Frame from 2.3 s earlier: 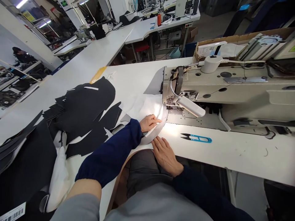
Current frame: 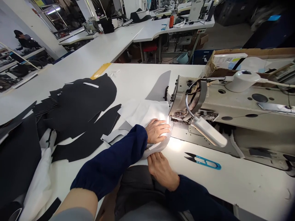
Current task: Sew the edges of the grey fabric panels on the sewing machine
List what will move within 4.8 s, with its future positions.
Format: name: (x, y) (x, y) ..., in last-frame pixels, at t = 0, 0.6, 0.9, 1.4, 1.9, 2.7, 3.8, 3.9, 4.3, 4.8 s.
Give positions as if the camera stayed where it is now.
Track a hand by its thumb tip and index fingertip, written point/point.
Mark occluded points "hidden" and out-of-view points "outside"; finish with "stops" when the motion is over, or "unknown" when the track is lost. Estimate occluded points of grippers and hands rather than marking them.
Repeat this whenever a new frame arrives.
grey fabric panel with white lining: (147, 113) (151, 112) (152, 111) (151, 112) (150, 111) (149, 109) (149, 108) (149, 107) stops
left hand: (165, 137)/(170, 133) (164, 136)/(170, 133) (164, 141)/(169, 134) (165, 141)/(170, 132) (167, 136)/(172, 129) (167, 133)/(172, 129) (164, 139)/(171, 133) (165, 137)/(172, 131) (167, 132)/(172, 125) (166, 134)/(172, 131)
right hand: (152, 160)/(149, 158) (149, 157)/(147, 153) (149, 160)/(147, 156) (147, 160)/(145, 155) (151, 156)/(148, 152) (151, 154)/(148, 151) (152, 155)/(150, 151) (153, 153)/(150, 149) (155, 150)/(153, 144) (157, 149)/(154, 143)

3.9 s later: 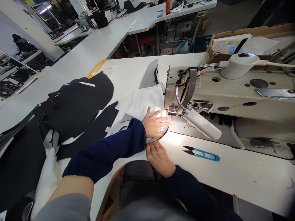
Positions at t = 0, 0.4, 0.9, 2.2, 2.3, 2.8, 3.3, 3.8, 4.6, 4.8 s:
left hand: (163, 132)/(169, 125) (165, 126)/(170, 119) (164, 128)/(169, 125) (167, 125)/(169, 121) (168, 124)/(170, 121) (163, 124)/(166, 121) (163, 125)/(167, 123) (166, 122)/(167, 120) (167, 130)/(170, 123) (166, 128)/(170, 121)
right hand: (151, 148)/(148, 144) (153, 145)/(151, 139) (155, 144)/(152, 139) (146, 150)/(144, 143) (145, 150)/(145, 146) (145, 148)/(144, 138) (147, 149)/(146, 143) (151, 144)/(149, 135) (160, 145)/(156, 142) (160, 142)/(156, 139)

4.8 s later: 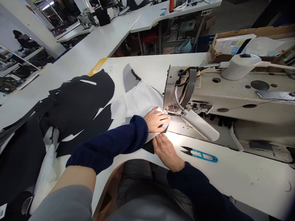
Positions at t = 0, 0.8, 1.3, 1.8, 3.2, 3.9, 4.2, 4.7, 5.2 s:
left hand: (165, 128)/(169, 121) (163, 125)/(167, 122) (164, 122)/(168, 120) (161, 123)/(166, 124) (164, 125)/(167, 119) (164, 121)/(169, 118) (162, 120)/(166, 119) (164, 120)/(166, 123) (165, 118)/(168, 119)
right hand: (158, 142)/(155, 139) (160, 143)/(157, 137) (162, 141)/(159, 136) (160, 142)/(157, 135) (160, 139)/(152, 133) (163, 138)/(155, 131) (162, 140)/(155, 132) (159, 138)/(153, 131) (160, 135)/(155, 127)

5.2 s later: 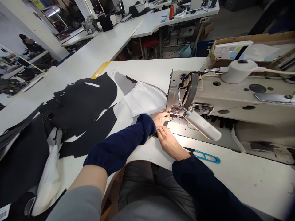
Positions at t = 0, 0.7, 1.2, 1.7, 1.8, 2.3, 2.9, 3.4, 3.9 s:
left hand: (167, 119)/(170, 121) (165, 118)/(168, 115) (165, 122)/(165, 121) (164, 121)/(165, 122) (164, 122)/(165, 121) (165, 121)/(167, 117) (164, 118)/(166, 117) (165, 120)/(167, 115) (165, 120)/(168, 115)

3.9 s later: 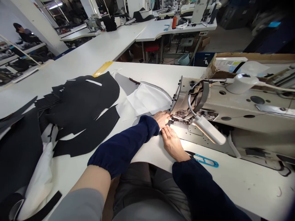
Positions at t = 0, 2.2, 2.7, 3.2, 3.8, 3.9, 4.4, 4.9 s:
grey fabric panel with white lining: (143, 99) (111, 120) (110, 121) (109, 121) (134, 141) (134, 141) (130, 142) (130, 138)
left hand: (167, 123)/(169, 118) (96, 134)/(99, 132) (86, 133)/(100, 128) (92, 137)/(103, 135) (156, 189)/(150, 184) (156, 189)/(149, 183) (156, 149)/(153, 144) (155, 132)/(155, 136)

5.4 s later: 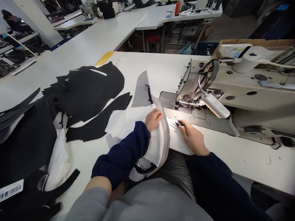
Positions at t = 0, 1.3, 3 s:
blue thread snips: (183, 125) (173, 131) (197, 125)
left hand: (162, 115)/(162, 117) (166, 128)/(166, 131) (137, 125)/(136, 122)
right hand: (182, 127)/(181, 122) (169, 134)/(171, 132) (139, 161)/(139, 148)

